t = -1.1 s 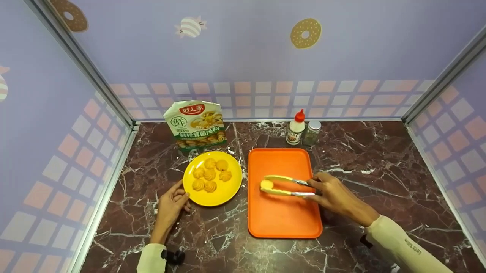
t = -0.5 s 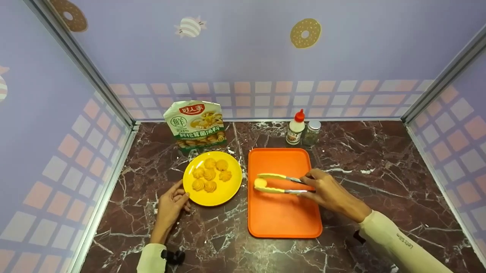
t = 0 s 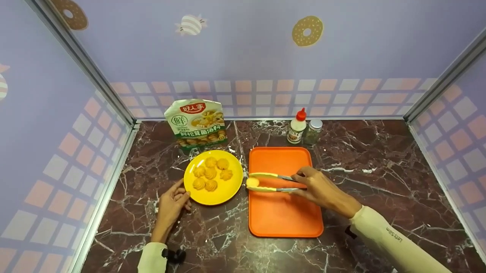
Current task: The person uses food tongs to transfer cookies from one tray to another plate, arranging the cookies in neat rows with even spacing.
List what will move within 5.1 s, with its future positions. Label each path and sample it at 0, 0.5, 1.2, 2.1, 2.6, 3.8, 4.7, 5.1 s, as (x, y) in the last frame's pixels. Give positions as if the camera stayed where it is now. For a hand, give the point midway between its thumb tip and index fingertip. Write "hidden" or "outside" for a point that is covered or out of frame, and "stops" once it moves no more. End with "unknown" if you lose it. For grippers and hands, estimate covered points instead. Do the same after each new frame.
yellow-tipped metal tongs: (281, 184) (273, 182) (264, 180) (254, 183) (251, 183) (263, 176) (300, 171) (316, 174)
smooth pale yellow round cookie: (253, 182) (245, 181) (235, 180) (226, 184) stops
right hand: (288, 184) (280, 182) (268, 180) (259, 182) (257, 182) (269, 177) (307, 175) (322, 178)

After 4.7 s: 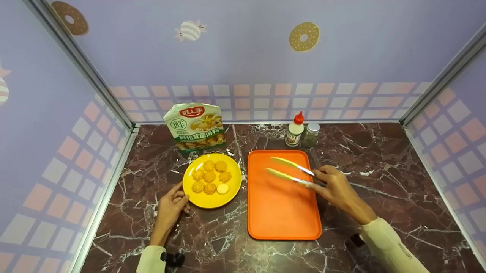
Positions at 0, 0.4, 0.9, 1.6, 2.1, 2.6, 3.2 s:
yellow-tipped metal tongs: (298, 174) (314, 176) (329, 176) (344, 178) (351, 179) (357, 179) (360, 180)
right hand: (305, 178) (320, 180) (334, 181) (351, 186) (357, 187) (359, 190) (361, 190)

